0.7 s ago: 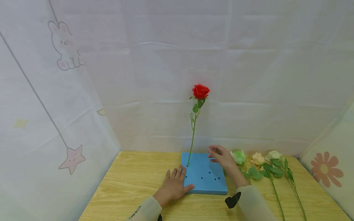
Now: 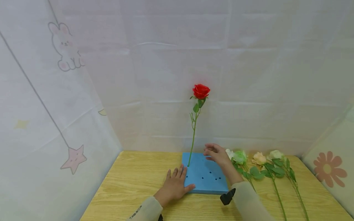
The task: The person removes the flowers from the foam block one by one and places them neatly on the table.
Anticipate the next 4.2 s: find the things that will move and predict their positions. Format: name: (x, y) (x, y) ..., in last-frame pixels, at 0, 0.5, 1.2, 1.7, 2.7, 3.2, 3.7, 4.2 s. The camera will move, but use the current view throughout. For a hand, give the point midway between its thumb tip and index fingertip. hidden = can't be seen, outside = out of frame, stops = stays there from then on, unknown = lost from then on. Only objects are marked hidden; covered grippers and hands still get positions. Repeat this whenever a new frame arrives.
right hand: (200, 148) (197, 147) (192, 145) (189, 145) (186, 145) (184, 145) (184, 143) (185, 141)

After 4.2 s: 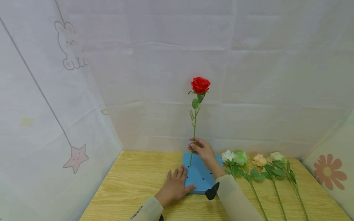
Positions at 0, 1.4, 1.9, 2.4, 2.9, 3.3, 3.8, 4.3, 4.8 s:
red rose with long stem: (196, 115) (209, 122) (213, 125) (219, 130) (229, 137) (235, 142) (244, 147) (258, 152) (266, 157)
right hand: (186, 142) (199, 150) (205, 153) (212, 159) (221, 165) (229, 171) (240, 177) (250, 181) (261, 184)

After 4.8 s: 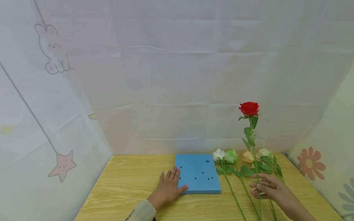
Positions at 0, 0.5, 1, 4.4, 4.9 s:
red rose with long stem: (254, 153) (264, 157) (273, 161) hidden (288, 174)
right hand: (251, 180) (263, 184) (275, 188) unknown

